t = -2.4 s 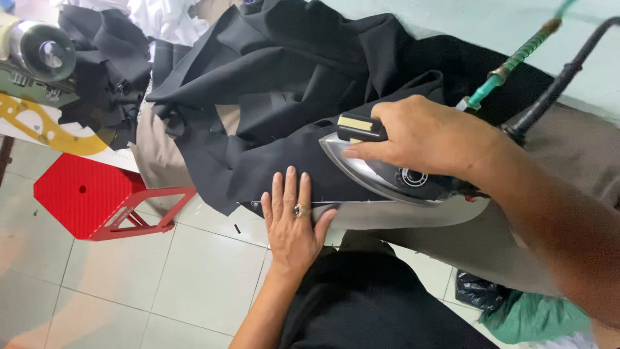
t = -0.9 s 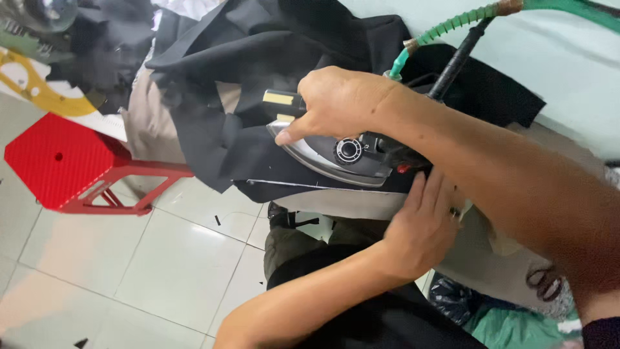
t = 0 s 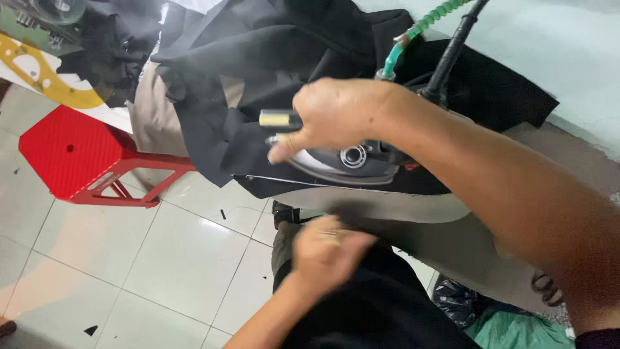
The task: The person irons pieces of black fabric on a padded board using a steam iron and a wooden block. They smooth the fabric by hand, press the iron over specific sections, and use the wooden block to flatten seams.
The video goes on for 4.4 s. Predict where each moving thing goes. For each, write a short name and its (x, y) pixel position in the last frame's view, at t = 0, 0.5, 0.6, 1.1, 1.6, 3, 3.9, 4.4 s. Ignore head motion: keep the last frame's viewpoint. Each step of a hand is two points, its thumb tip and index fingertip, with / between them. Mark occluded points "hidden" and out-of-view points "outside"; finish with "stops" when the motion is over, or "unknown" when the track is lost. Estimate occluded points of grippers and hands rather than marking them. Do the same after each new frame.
steam iron: (341, 153) (364, 180) (367, 180) (409, 183) (398, 189) (372, 194) (439, 192) (409, 153)
black fabric garment: (300, 170) (315, 137) (314, 137) (306, 137) (309, 140) (347, 126) stops
left hand: (366, 240)/(354, 245) (225, 159)/(236, 169) (234, 156)/(234, 160) (253, 101)/(254, 89) (219, 165)/(218, 163) (283, 165)/(273, 123) (299, 168)/(281, 127) (311, 156)/(297, 117)
right hand: (269, 158)/(328, 139) (313, 219)/(342, 186) (327, 220)/(356, 192) (382, 193)/(407, 182) (381, 204)/(403, 203) (353, 233)/(365, 216) (425, 215)/(447, 213) (365, 137)/(409, 139)

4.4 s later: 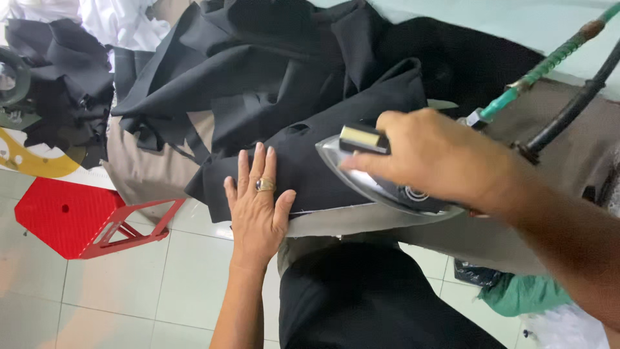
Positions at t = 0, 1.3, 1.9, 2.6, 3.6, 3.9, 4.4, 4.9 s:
steam iron: (395, 174) (453, 141) (386, 140) (346, 152) (322, 164) stops
black fabric garment: (320, 160) (320, 160) (320, 160) (320, 160) (283, 196) stops
left hand: (294, 194)/(272, 151) (300, 199)/(274, 155) (280, 188)/(261, 158) (263, 196)/(224, 171) (226, 197)/(244, 216) (233, 192)/(240, 212) (226, 196)/(228, 204) (221, 197)/(207, 197)
right hand: (344, 168)/(393, 157) (439, 135)/(458, 128) (362, 131)/(375, 128) (325, 145)/(341, 143) (296, 160)/(314, 153) stops

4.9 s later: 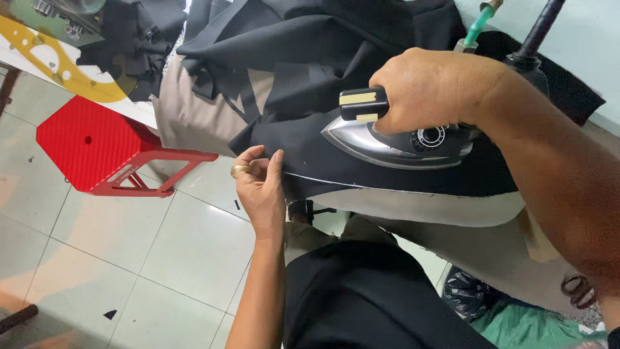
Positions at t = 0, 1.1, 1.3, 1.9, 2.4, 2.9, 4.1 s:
steam iron: (404, 134) (398, 161) (397, 162) (414, 178) (429, 184) (420, 180) (463, 173)
black fabric garment: (344, 165) (330, 140) (332, 139) (364, 138) stops
left hand: (276, 154)/(261, 151) (287, 171)/(282, 161) (286, 171)/(284, 162) (307, 165)/(314, 153) (331, 173)/(333, 151) (291, 150)/(300, 128) (539, 247)/(544, 230)
right hand: (380, 125)/(398, 120) (350, 202)/(383, 170) (347, 197)/(386, 177) (383, 229)/(400, 198) (407, 228)/(417, 206) (392, 212)/(400, 195) (449, 184)/(454, 175)

